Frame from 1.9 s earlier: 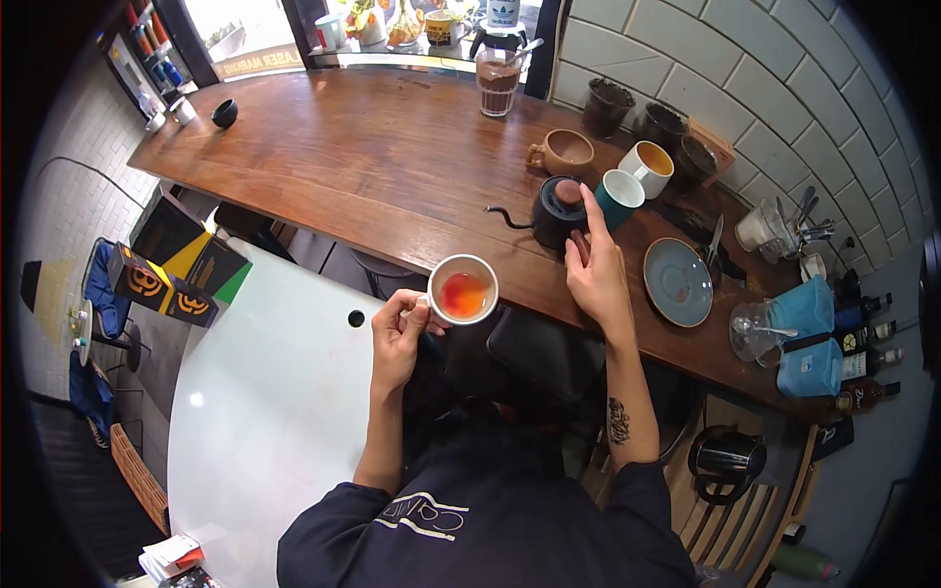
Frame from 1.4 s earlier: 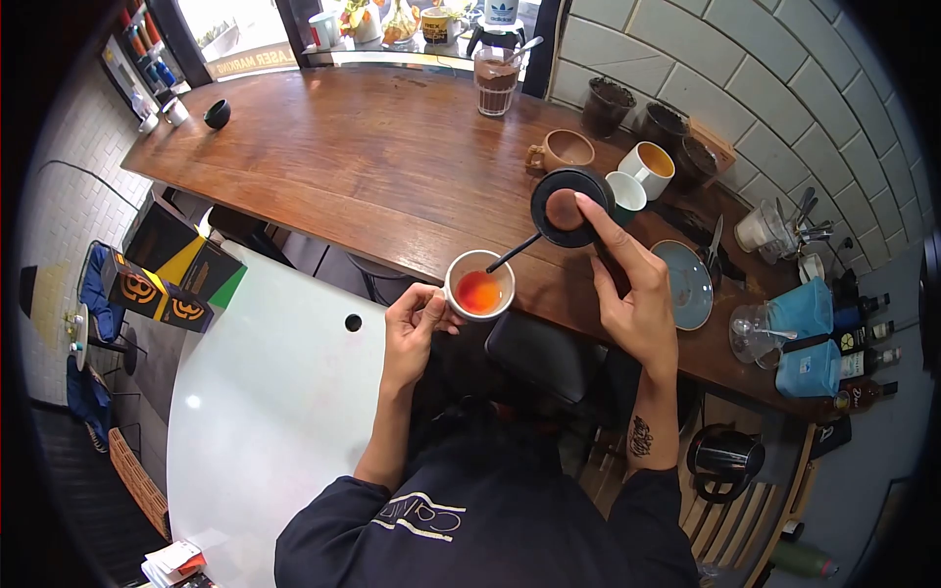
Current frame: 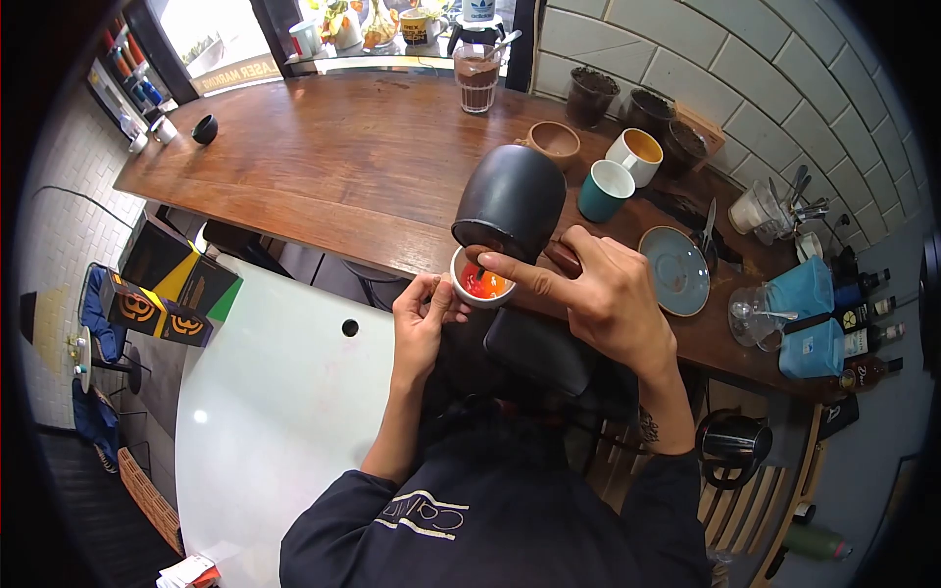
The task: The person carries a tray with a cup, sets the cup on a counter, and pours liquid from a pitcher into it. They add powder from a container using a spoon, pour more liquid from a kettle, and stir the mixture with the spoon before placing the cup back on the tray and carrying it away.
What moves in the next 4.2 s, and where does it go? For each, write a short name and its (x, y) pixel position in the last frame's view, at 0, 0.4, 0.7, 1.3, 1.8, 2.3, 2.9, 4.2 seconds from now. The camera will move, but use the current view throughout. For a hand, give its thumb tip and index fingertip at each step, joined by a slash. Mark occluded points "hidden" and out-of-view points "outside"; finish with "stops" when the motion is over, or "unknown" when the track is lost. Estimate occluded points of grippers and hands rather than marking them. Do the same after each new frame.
white cup with red liquid: (482, 279) (488, 268) (478, 257) (431, 223) stops
black gooseneck kettle: (510, 201) (543, 191) (612, 207) (571, 249) (566, 246) (566, 246) (593, 257) (716, 441)
black kettle lid with wooden knob: (482, 247) (520, 224) (618, 194) (583, 229) (575, 226) (614, 226) (613, 292) (639, 308)
left hand: (446, 277)/(456, 282) (450, 275)/(459, 280) (440, 262)/(449, 266) (396, 219)/(399, 226) (415, 278)/(409, 272) (572, 297)/(596, 295) (596, 331)/(607, 307) (712, 459)/(704, 462)
right hand: (549, 266)/(493, 251) (566, 269)/(530, 224) (626, 253)/(642, 188) (592, 278)/(609, 221) (571, 257)/(595, 231) (616, 232)/(636, 225) (615, 299)/(631, 287) (727, 466)/(725, 470)

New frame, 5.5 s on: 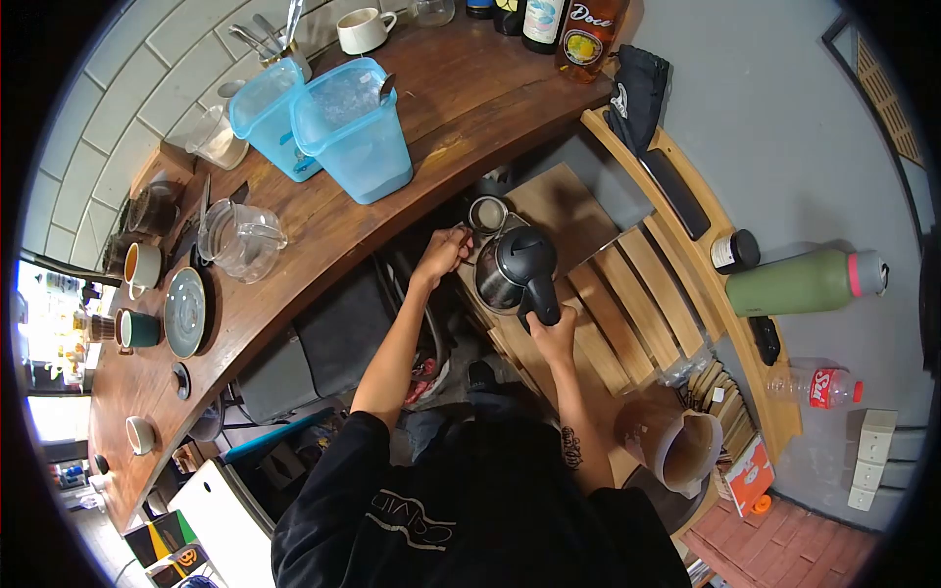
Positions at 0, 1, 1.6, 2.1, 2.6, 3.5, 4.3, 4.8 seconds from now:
black gooseneck kettle: (487, 218) (485, 209) (482, 209) (473, 223) (454, 235) (374, 398) outside outside
steel and black electric kettle: (516, 270) (517, 268) (517, 267) (515, 267) (514, 268) (478, 328) hidden hidden
left hand: (461, 223)/(469, 241) (464, 218)/(468, 236) (459, 218)/(462, 240) (450, 230)/(457, 248) (433, 246)/(442, 265) (363, 421)/(383, 427) outside outside
right hand: (532, 308)/(536, 314) (533, 305)/(551, 307) (545, 302)/(553, 299) (546, 302)/(550, 306) (546, 301)/(552, 308) (439, 320)/(447, 319) outside outside

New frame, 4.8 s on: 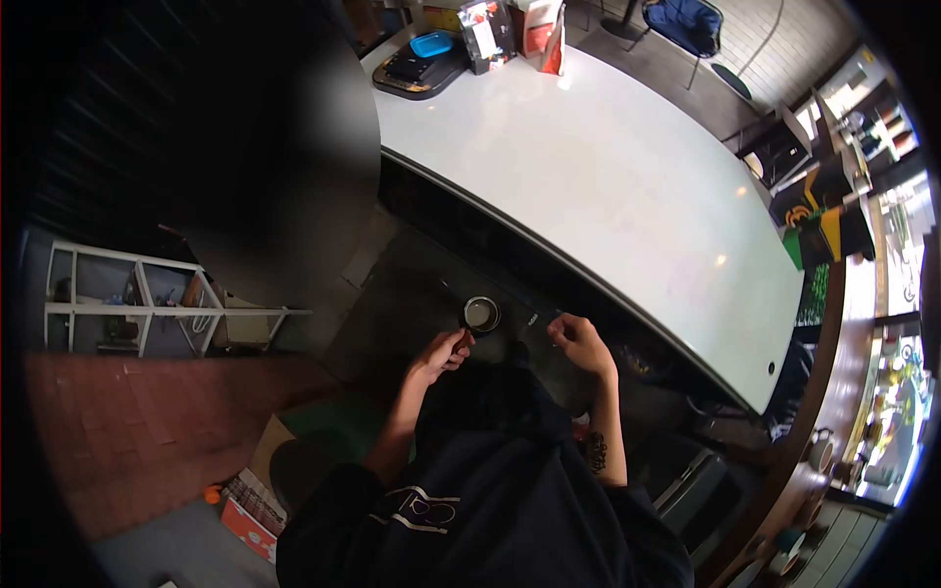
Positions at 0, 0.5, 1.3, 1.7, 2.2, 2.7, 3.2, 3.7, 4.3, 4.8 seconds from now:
black gooseneck kettle: (479, 315) (466, 242) (445, 342) (453, 347) (466, 326) (437, 311) (427, 316) stops
large blue water jug: hidden hidden hidden (539, 261) (541, 263) (507, 264) (477, 274) (466, 281) stops
left hand: (462, 325)/(469, 341) (444, 263)/(461, 281) (451, 357)/(455, 359) (455, 356)/(463, 359) (463, 335)/(473, 341) (441, 321)/(448, 327) (430, 328)/(436, 331) stops
right hand: (551, 326)/(553, 327) (543, 303)/(540, 296) (553, 229)/(559, 222) (547, 229)/(556, 222) (529, 260)/(539, 245) (495, 266)/(495, 256) (457, 289)/(455, 281) (442, 308)/(438, 297) (441, 314)/(436, 306) (435, 315)/(434, 309)

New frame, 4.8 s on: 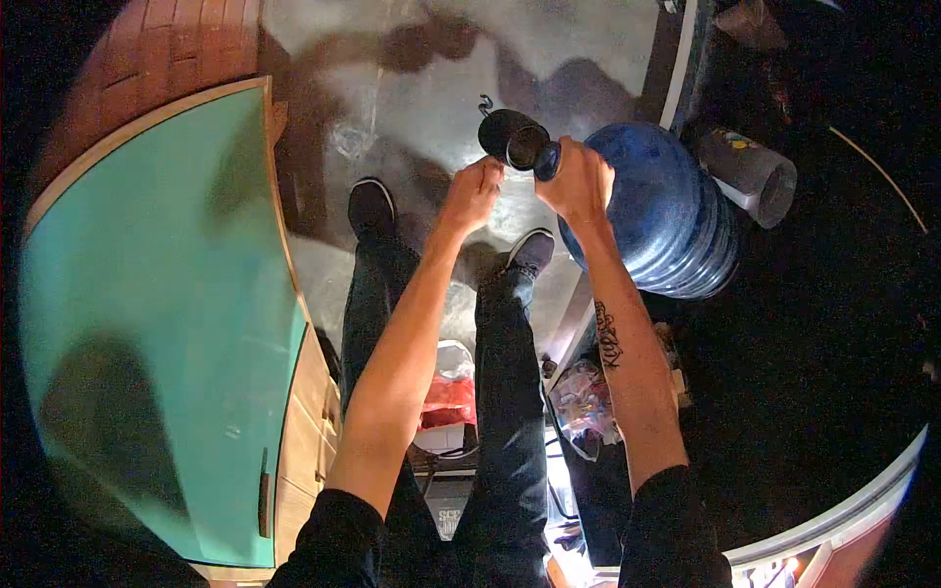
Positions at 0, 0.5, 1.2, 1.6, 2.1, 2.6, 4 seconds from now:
left hand: (499, 157)/(499, 176) (489, 167)/(487, 169) (487, 150)/(487, 167) (488, 149)/(485, 166) (486, 153)/(485, 165) (487, 153)/(482, 166) (480, 159)/(480, 181)
right hand: (548, 164)/(559, 153) (542, 161)/(550, 149) (540, 161)/(547, 144) (540, 158)/(546, 144) (536, 156)/(544, 144) (536, 157)/(542, 144) (534, 166)/(539, 153)

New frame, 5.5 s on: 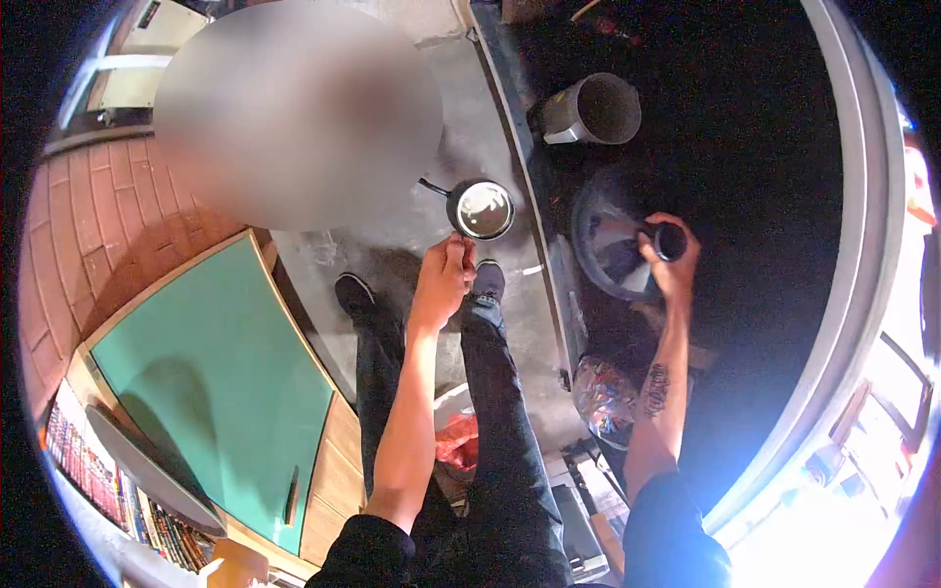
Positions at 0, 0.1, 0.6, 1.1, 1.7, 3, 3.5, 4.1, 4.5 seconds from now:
black gooseneck kettle: (479, 209) (483, 209) (512, 223) (612, 325) outside outside outside outside outside
large blue water jug: (629, 235) (641, 238) (649, 257) hidden hidden hidden hidden hidden hidden
left hand: (458, 232)/(472, 255) (461, 236)/(477, 253) (487, 248)/(492, 279) (545, 346)/(520, 410) outside outside outside outside outside
right hand: (641, 242)/(653, 219) (666, 243)/(679, 226) (702, 270)/(713, 259) (538, 365)/(533, 345) (656, 586)/(640, 580) outside outside stops

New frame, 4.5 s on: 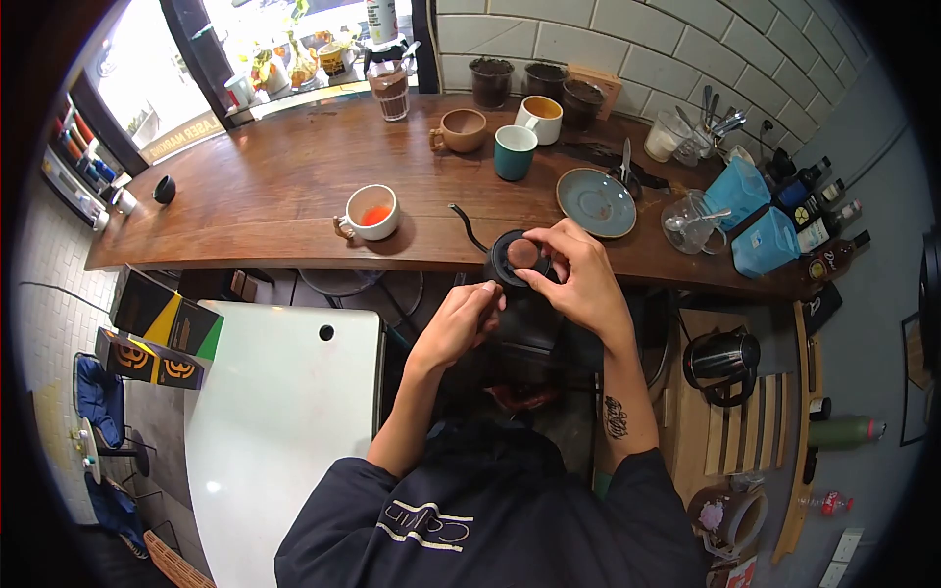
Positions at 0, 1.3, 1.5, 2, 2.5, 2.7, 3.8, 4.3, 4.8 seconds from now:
white cup with red liquid: (372, 212) (372, 212) (383, 212) (429, 216) stops
black gooseneck kettle: (513, 262) (510, 216) (510, 211) (501, 173) (499, 160) (490, 158) (492, 149) stops
black kettle lid with wooden knob: (520, 254) (518, 195) (519, 189) (500, 155) (499, 152) (489, 149) (491, 141) stops
left hand: (491, 277)/(501, 307) (382, 223)/(344, 183) (398, 226)/(364, 183) (438, 230)/(412, 187) stops
right hand: (525, 270)/(532, 233) (518, 236)/(540, 180) (526, 225)/(538, 171) (521, 195)/(512, 138) (524, 191)/(505, 134) (515, 190)/(497, 132) (518, 182)/(498, 124) stops

